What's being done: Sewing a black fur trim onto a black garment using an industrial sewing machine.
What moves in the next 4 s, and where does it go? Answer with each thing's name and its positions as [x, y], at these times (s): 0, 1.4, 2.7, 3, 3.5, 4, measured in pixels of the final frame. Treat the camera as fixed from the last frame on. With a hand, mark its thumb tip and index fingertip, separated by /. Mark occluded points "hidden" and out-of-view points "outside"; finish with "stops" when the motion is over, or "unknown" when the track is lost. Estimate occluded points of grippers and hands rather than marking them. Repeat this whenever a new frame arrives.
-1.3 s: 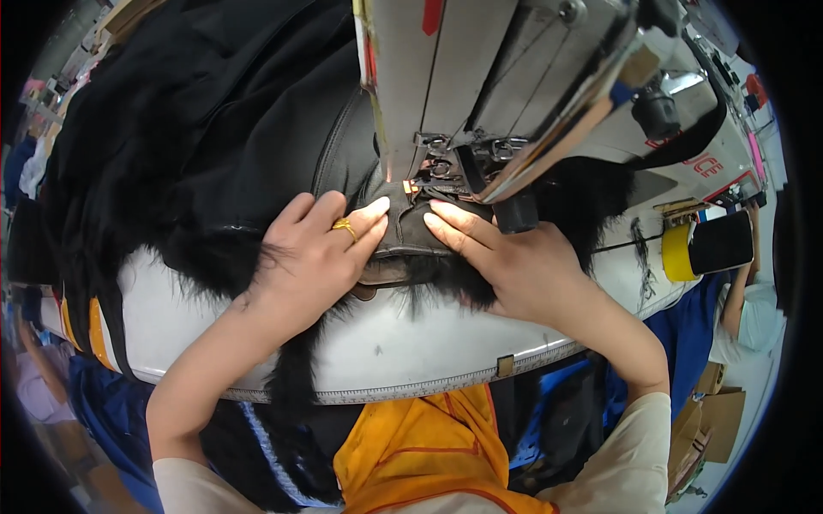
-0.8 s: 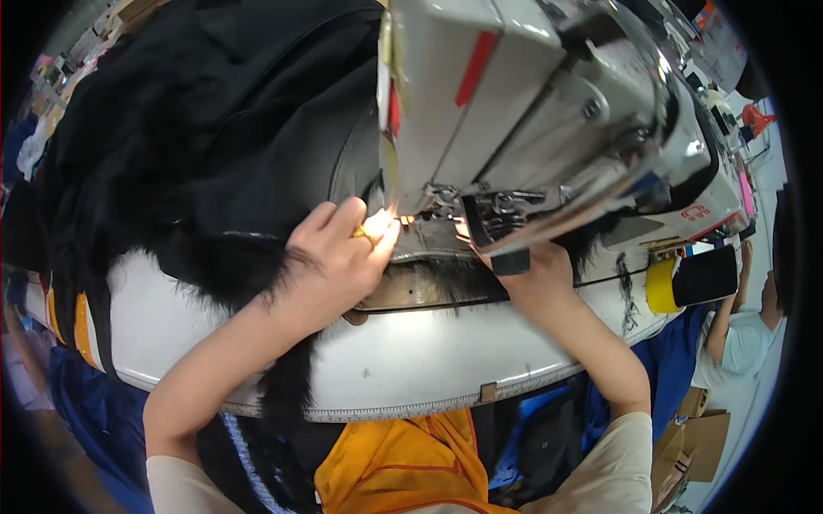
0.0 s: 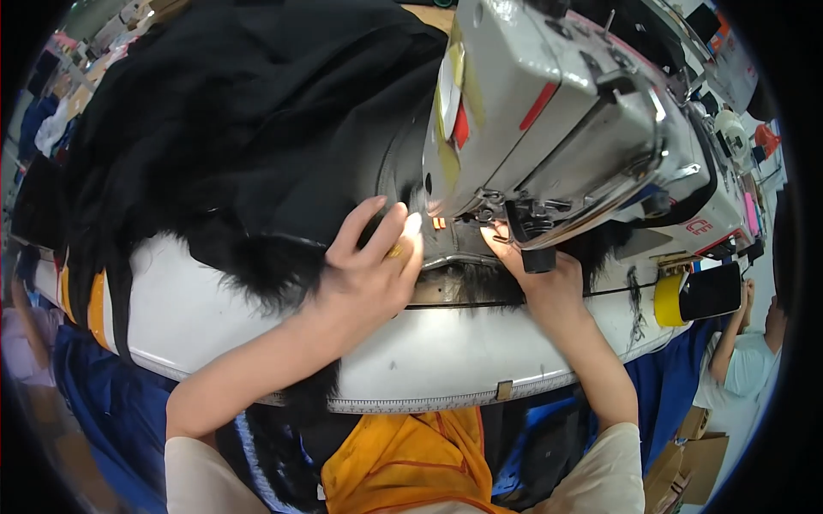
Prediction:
black garment with fur trim: [315, 154] [343, 155] [339, 176] [333, 152] [339, 166] [323, 171]
left hand: [390, 266]/[409, 238] [400, 256]/[425, 238] [381, 263]/[401, 247] [404, 243]/[423, 230] [406, 234]/[417, 229] [378, 261]/[410, 235]
right hand: [517, 271]/[509, 256] [512, 266]/[511, 261] [496, 265]/[468, 234] [501, 246]/[510, 247] [497, 234]/[485, 215] [521, 250]/[507, 232]

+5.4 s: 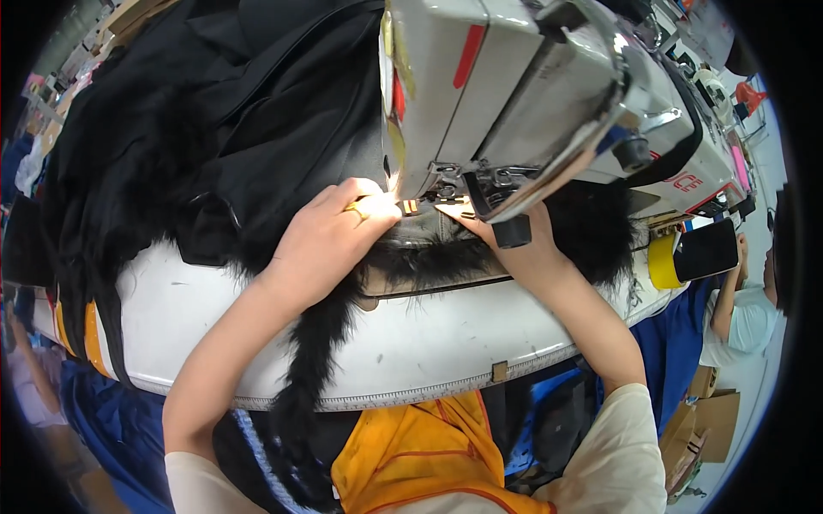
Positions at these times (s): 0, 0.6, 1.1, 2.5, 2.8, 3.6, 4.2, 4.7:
black garment with fur trim: [296, 148] [311, 186] [294, 154] [324, 179] [312, 166] [331, 187] [317, 186] [307, 192]
left hand: [369, 239]/[385, 219] [384, 286]/[394, 271] [366, 253]/[377, 237] [352, 278]/[376, 247] [367, 251]/[386, 226] [386, 287]/[417, 253] [407, 272]/[423, 247] [405, 259]/[404, 230]
right hand: [477, 221]/[477, 219] [485, 285]/[449, 254] [482, 241]/[463, 225] [513, 283]/[465, 244] [476, 254]/[440, 223] [490, 312]/[456, 274] [498, 284]/[474, 254] [421, 333]/[387, 313]

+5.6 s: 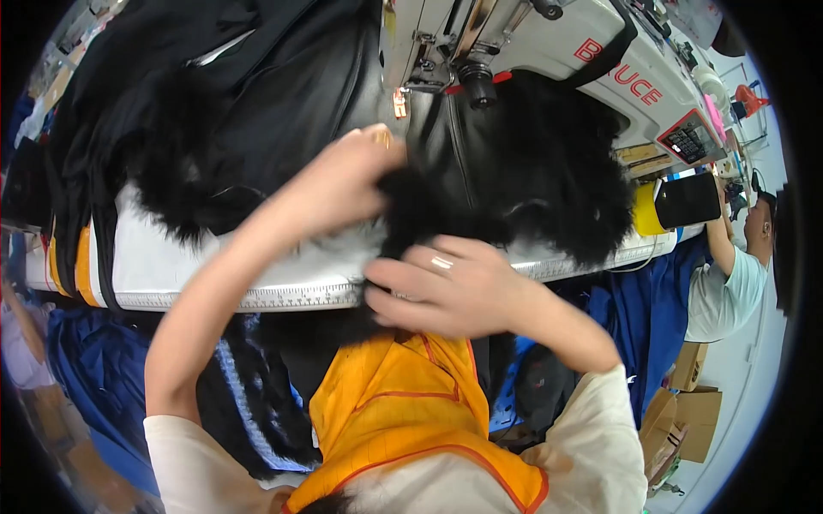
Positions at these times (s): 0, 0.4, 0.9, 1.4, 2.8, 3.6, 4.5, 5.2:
black garment with fur trim: [315, 109] [338, 114] [340, 121] [357, 133] [308, 102] [386, 139] [387, 126] [347, 128]
scissors with red and yellow handles: [285, 170] hidden hidden hidden hidden hidden [618, 155] [551, 273]
left hand: [384, 200]/[407, 176] [373, 230]/[396, 202] [337, 222]/[368, 203] [360, 248]/[391, 219] [396, 217]/[403, 204] [329, 197]/[367, 187] [270, 187]/[315, 162] [352, 241]/[391, 205]
right hand: [405, 304]/[395, 293] [478, 251]/[449, 208] [461, 261]/[429, 218] [507, 272]/[481, 222] [531, 176]/[520, 112] [494, 290]/[497, 258] [637, 186]/[647, 170] [568, 305]/[565, 251]

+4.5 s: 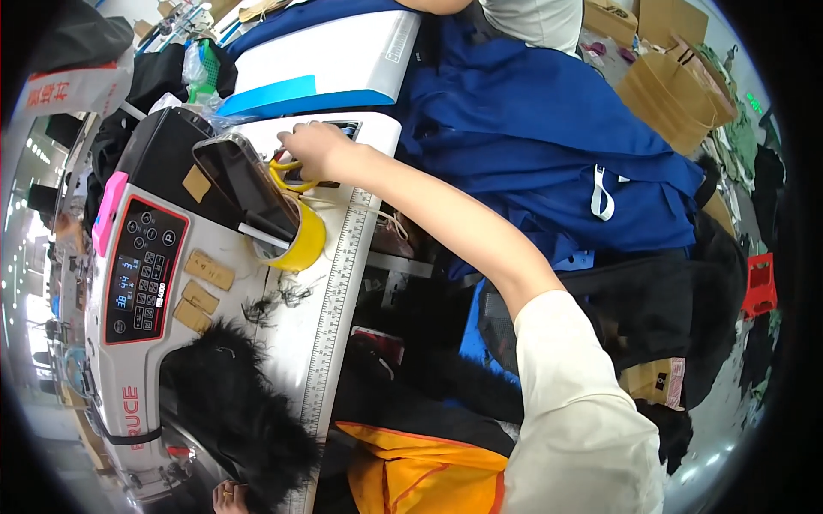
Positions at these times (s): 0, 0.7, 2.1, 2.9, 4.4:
black garment with fur trim: [231, 424] [219, 473] [227, 477] [214, 471] [226, 421]
scissors with red and yellow handles: [285, 170] [258, 484] [239, 472] [328, 488] [280, 177]
left hand: [249, 506]/[240, 484] [280, 499]/[261, 478] [282, 497]/[266, 485] [252, 483]/[246, 469] [239, 503]/[231, 476]
right hand: [307, 167]/[290, 145] [323, 458]/[269, 454] [275, 447]/[245, 444] [390, 472]/[347, 453] [303, 179]/[291, 165]

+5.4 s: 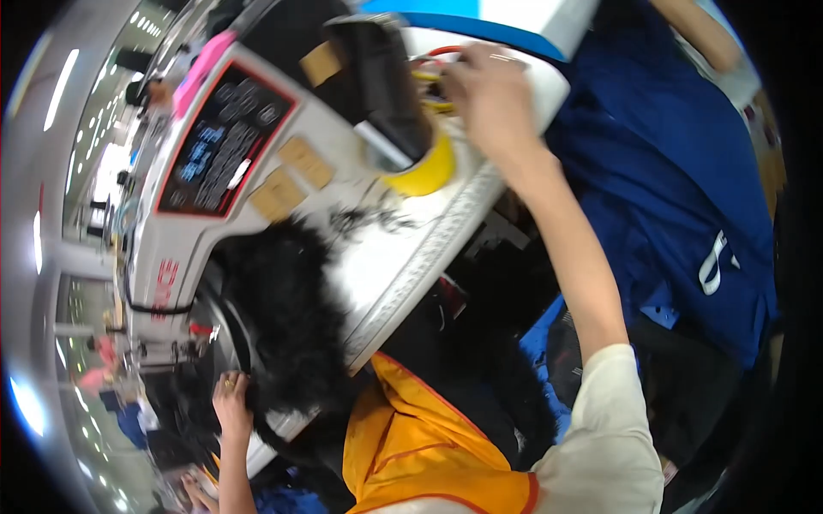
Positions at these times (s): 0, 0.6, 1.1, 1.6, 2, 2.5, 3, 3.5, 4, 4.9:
black garment with fur trim: [257, 347] [260, 345] [250, 353] [241, 348] [219, 333] [253, 334] [219, 361] [246, 343] stops
scissors with red and yellow handles: [435, 77] [401, 93] hidden hidden hidden hidden hidden [423, 66] [461, 54] [409, 65]
smartphone in clear case: [383, 84] [365, 146] [366, 119] stops
yellow tape roll: [417, 162] [377, 175] [393, 170] stops
left hand: [242, 398]/[244, 385] [249, 391]/[248, 382] [256, 388]/[253, 382] [269, 389]/[262, 381] [296, 391]/[287, 379] [298, 386]/[288, 375] [263, 401]/[256, 385] [386, 347]/[404, 293] [369, 369]/[392, 325] [396, 335]/[434, 287]
right hand: [451, 85]/[451, 72] [383, 205]/[407, 178] [384, 276]/[367, 241] [273, 252]/[269, 239] [325, 217]/[325, 203] [345, 213]/[348, 197] [446, 328]/[435, 315] [420, 108]/[410, 76] [403, 83]/[391, 77] [351, 57]/[338, 51]

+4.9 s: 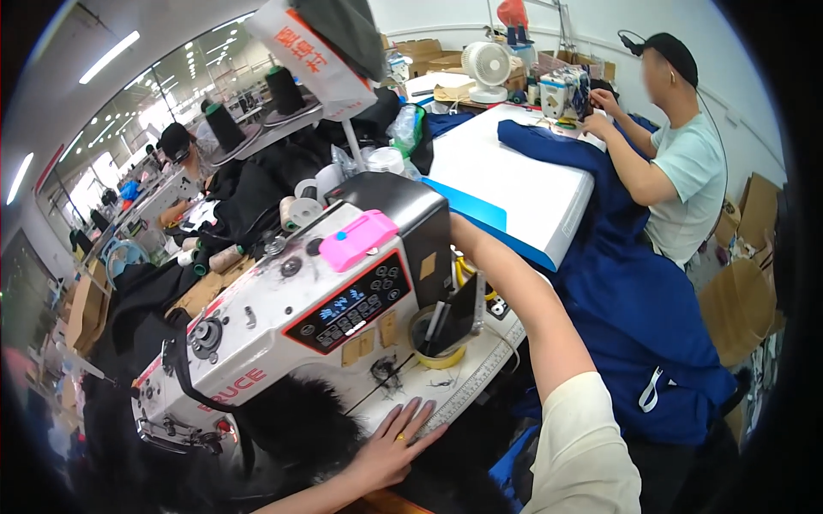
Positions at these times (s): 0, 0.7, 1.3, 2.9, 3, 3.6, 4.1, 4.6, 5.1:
black garment with fur trim: [264, 450] [264, 450] [264, 450] [237, 465] stops
left hand: [403, 459]/[447, 425] [409, 460]/[449, 424] [409, 460]/[450, 423] [282, 505]/[278, 492] stops
right hand: [397, 230]/[387, 220] [433, 221]/[434, 216] [430, 232]/[426, 227] [290, 475]/[270, 459] [292, 475]/[272, 459] [302, 475]/[271, 466] stops

